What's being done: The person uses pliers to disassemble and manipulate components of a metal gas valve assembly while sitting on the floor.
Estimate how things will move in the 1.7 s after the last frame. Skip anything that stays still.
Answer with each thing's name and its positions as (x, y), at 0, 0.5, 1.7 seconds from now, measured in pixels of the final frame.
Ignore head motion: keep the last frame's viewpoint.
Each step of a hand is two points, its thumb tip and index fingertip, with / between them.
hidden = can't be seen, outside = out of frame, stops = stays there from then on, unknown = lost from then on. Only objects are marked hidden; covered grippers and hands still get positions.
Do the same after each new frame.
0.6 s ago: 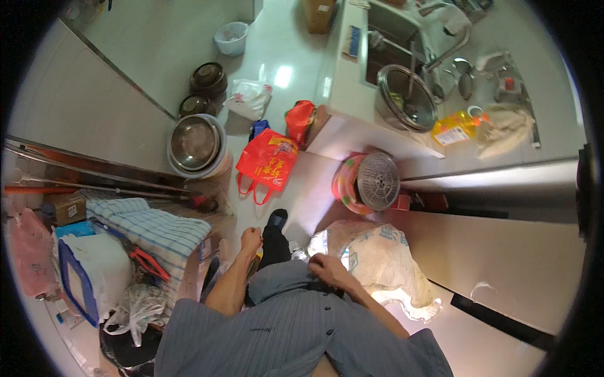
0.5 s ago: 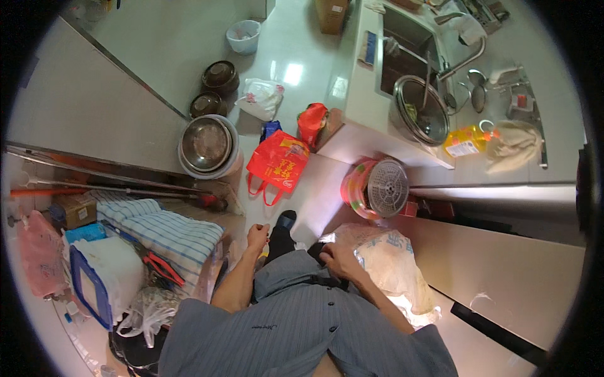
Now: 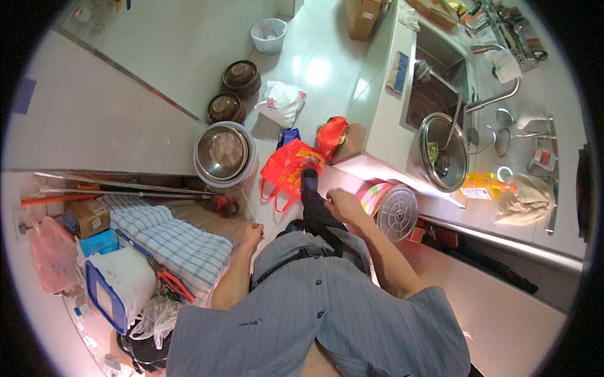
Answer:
left hand: (263, 225)/(264, 228) (273, 116)/(270, 118) (309, 24)/(306, 28)
right hand: (326, 204)/(331, 200) (345, 133)/(345, 131) (370, 25)/(373, 26)

